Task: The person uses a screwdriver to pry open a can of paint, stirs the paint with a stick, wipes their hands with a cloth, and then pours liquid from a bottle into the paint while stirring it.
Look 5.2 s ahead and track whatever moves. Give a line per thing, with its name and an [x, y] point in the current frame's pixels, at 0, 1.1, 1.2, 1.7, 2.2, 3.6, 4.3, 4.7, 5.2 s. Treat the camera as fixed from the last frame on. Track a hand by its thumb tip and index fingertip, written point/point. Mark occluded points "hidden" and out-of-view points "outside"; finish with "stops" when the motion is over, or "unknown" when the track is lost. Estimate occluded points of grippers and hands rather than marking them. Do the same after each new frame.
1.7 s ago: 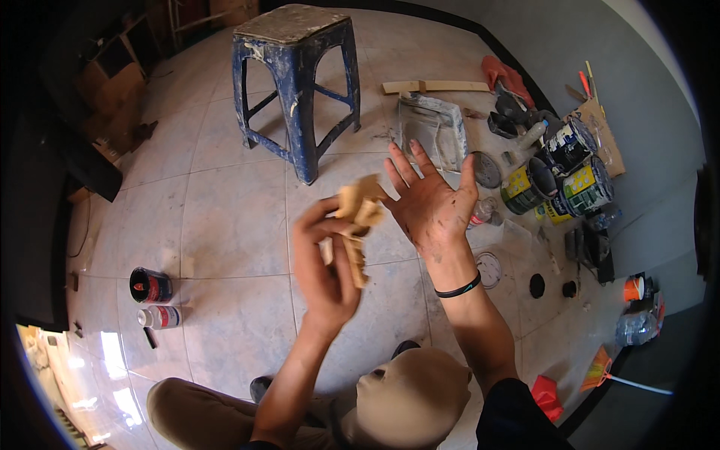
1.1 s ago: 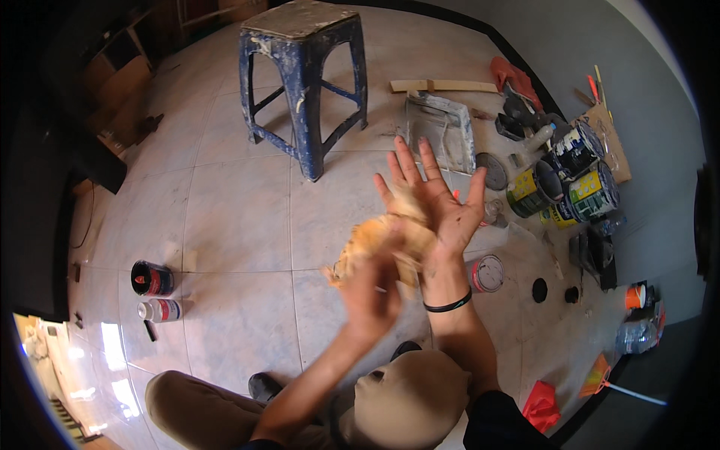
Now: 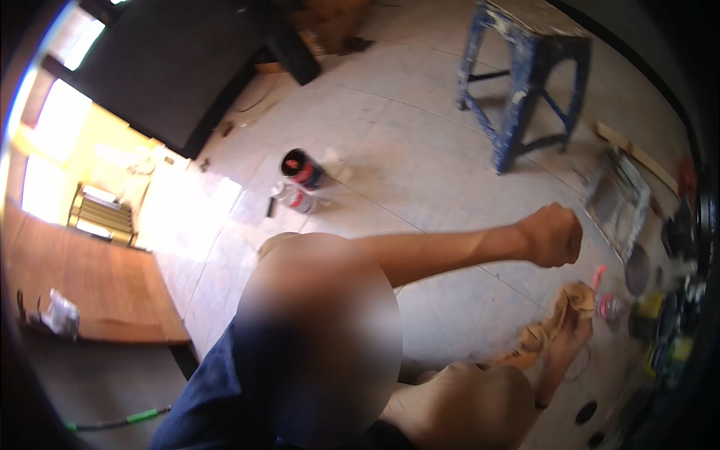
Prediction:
yellow-brown cloth rag: [559, 315] hidden hidden hidden hidden hidden [535, 303] stops
clear plastic bottle with red label: [295, 198] [275, 198] [277, 200] [274, 214] [260, 210] [281, 214] [329, 187] [401, 174] [520, 291]
white bottle cap: [278, 190] [267, 195] [276, 199] [265, 208] [255, 204] [384, 155] stops
left hand: [569, 255]/[564, 251] [321, 229]/[293, 203] [320, 221]/[299, 199] [295, 234]/[290, 210] [275, 232]/[275, 207] [300, 236]/[294, 209] [344, 211]/[345, 180] [397, 193]/[407, 161] [485, 291]/[514, 270]
right hand: [575, 302]/[575, 288] [280, 212]/[296, 190] [286, 216]/[303, 197] [282, 229]/[273, 228] [265, 219]/[262, 216] [288, 210]/[289, 205] [344, 193]/[349, 179] [410, 175]/[423, 166] [509, 291]/[525, 291]

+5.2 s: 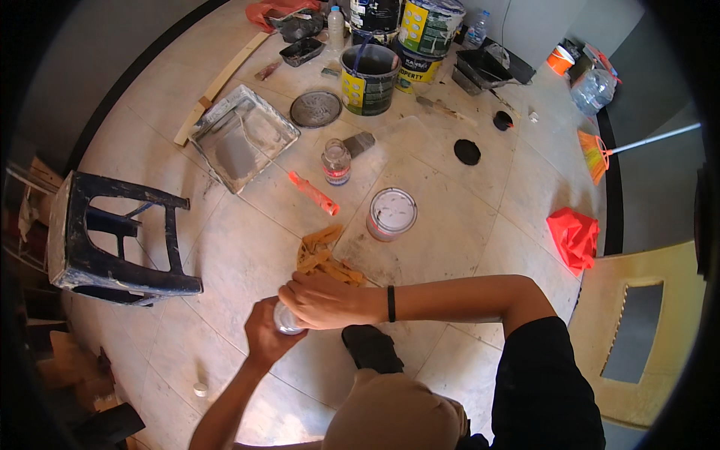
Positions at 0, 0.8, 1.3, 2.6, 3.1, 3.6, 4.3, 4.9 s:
clear plastic bottle with red label: [289, 317] [293, 323] [294, 314] [289, 335] [278, 309] [120, 444] outside outside
thin gray stirring stick: hidden hidden hidden hidden hidden [204, 112] outside outside
small translucent inner bottle plug: hidden hidden [375, 279] [386, 320] hidden hidden hidden hidden
left hand: [304, 328]/[281, 300] [326, 316]/[295, 302] [320, 312]/[286, 299] [304, 360]/[267, 331] [303, 323]/[269, 295] [149, 449]/[117, 417] outside outside
right hand: [296, 316]/[296, 299] [295, 317]/[291, 305] [377, 285]/[378, 277] [500, 89]/[507, 91] unknown

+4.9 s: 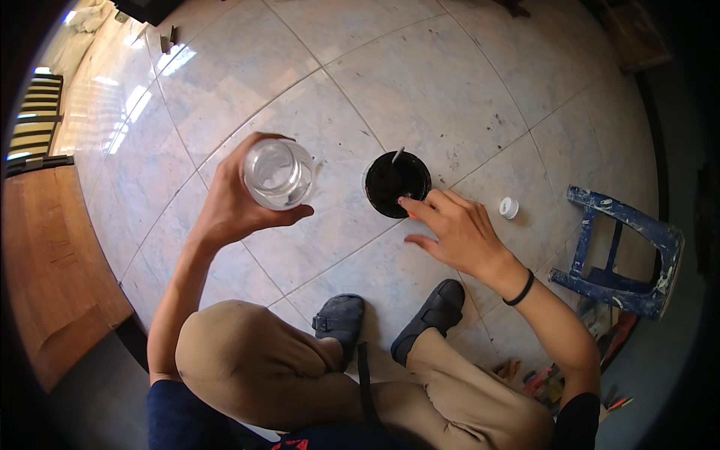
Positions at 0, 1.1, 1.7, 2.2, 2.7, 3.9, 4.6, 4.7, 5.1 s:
clear plastic bottle with red label: [278, 174] [346, 247] [345, 239] stops
open can of black paint: [397, 184] [397, 184] [397, 184] [397, 184] [381, 189] [392, 189] [439, 186] [476, 206] [547, 353]
paintbrush with orange handle tip: [402, 201] [416, 192] [415, 180] [419, 185] [409, 193] [426, 188] [489, 223] [532, 269] [555, 380]
left hand: [305, 213]/[289, 150] [356, 268]/[348, 224] [354, 278]/[335, 197] [318, 203]/[323, 156] [359, 210]/[379, 164] [370, 210]/[378, 159] [399, 203]/[434, 159] [421, 209]/[463, 177] [505, 337]/[538, 316]
right hand: [409, 231]/[409, 203] [431, 192]/[431, 182] [425, 175]/[423, 175] [418, 180]/[421, 188] [411, 187]/[405, 194] [439, 185]/[434, 184] [490, 226]/[489, 219] [539, 269]/[532, 261] [552, 391]/[548, 377]

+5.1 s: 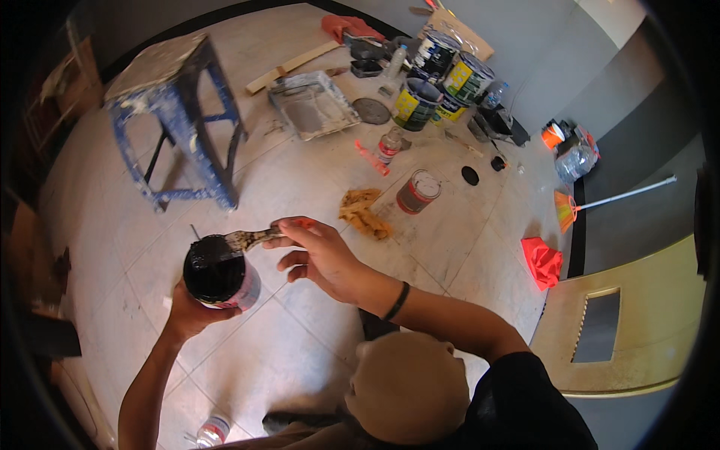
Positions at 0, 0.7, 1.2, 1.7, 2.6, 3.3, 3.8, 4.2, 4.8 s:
clear plastic bottle with red label: [213, 431] [213, 431] [213, 431] [213, 431] [213, 431] [213, 431] [213, 431] [211, 425] [208, 364]
open can of black paint: [221, 273] [336, 195] [365, 151] [394, 131] [260, 275] [216, 321] stops
paintbrush with orange handle tip: [253, 237] [491, 144] [526, 136] [508, 131] hidden hidden hidden hidden hidden
thin gray stirring stick: [196, 234] [196, 234] [196, 234] [196, 234] [196, 234] [216, 322] [204, 317] [204, 308] [207, 307]
left hand: [238, 312]/[220, 266] [334, 234]/[322, 201] [350, 195]/[351, 151] [387, 177]/[375, 138] [283, 301]/[240, 271] [252, 331]/[207, 319] [241, 421]/outside [226, 415]/[202, 430] [231, 376]/[194, 359]
right hand: [282, 221]/[274, 226] [508, 156]/[501, 157] [537, 149]/[530, 145] [519, 135]/[514, 137] [406, 145]/[394, 132] [224, 317]/[219, 314] [215, 312]/[211, 308] [217, 307]/[217, 300] [220, 303]/[225, 297]

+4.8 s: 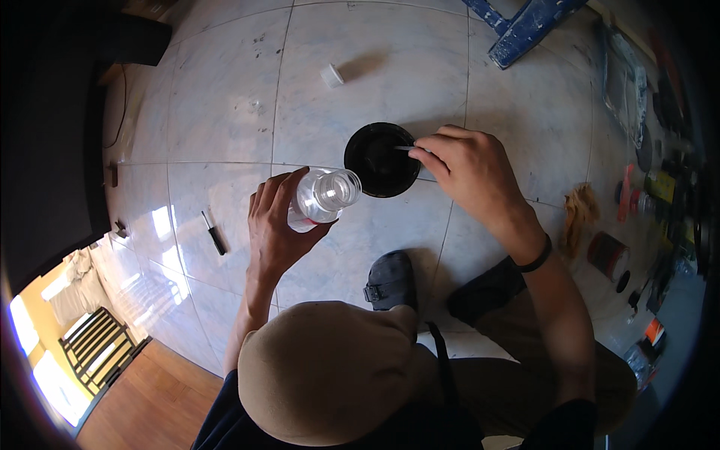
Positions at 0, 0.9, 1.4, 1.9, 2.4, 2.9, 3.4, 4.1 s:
clear plastic bottle with red label: [321, 197] [329, 193] [327, 191] [293, 185] [293, 179] [269, 184] [297, 174] [294, 182]
white bottle cap: [332, 77] [332, 77] [332, 77] [332, 77] [332, 77] [301, 57] [390, 53] [396, 83]
left hand: [327, 219]/[305, 170] [323, 218]/[308, 166] [322, 217]/[307, 165] [322, 200]/[278, 164] [321, 191]/[279, 161] [304, 191]/[259, 162] [327, 182]/[285, 158] [327, 211]/[272, 184]
right hand: [417, 153]/[429, 151] [417, 157]/[430, 161] [416, 161]/[430, 163] [396, 178]/[405, 174] [363, 89]/[356, 61] [301, 65]/[309, 46] [371, 50]/[397, 52] [395, 56]/[382, 15]

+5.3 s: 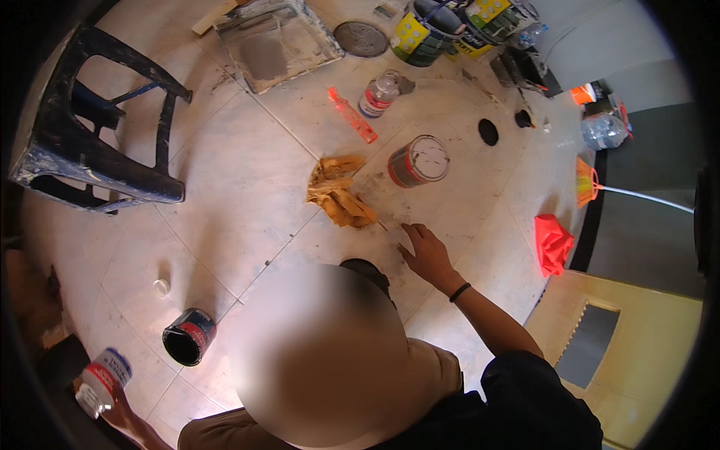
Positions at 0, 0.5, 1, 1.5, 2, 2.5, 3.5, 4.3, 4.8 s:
clear plastic bottle with red label: [103, 380] [235, 275] [266, 262] [267, 259] [267, 262] [267, 266] [258, 276] [244, 204] [296, 152]
white bottle cap: [162, 286] [162, 286] [162, 286] [162, 286] [162, 286] [162, 277] [265, 267] [237, 195] hidden
small translucent inner bottle plug: [399, 231] [333, 228] [254, 266] [229, 289] [253, 273] [273, 261] hidden hidden hidden
left hand: [142, 345]/[102, 333] [259, 290]/[219, 253] [281, 271]/[250, 247] [279, 273]/[250, 249] [285, 269]/[262, 246] [279, 279]/[247, 255] [274, 286]/[243, 266] [270, 224]/[241, 184] [305, 168]/[273, 127]
right hand: [401, 250]/[405, 230] [339, 238]/[330, 221] [267, 274]/[260, 269] [221, 300]/[198, 260] [236, 298]/[220, 271] [174, 275]/[155, 285] [270, 313]/[273, 260] [273, 236]/[262, 187] [353, 208]/[352, 178]

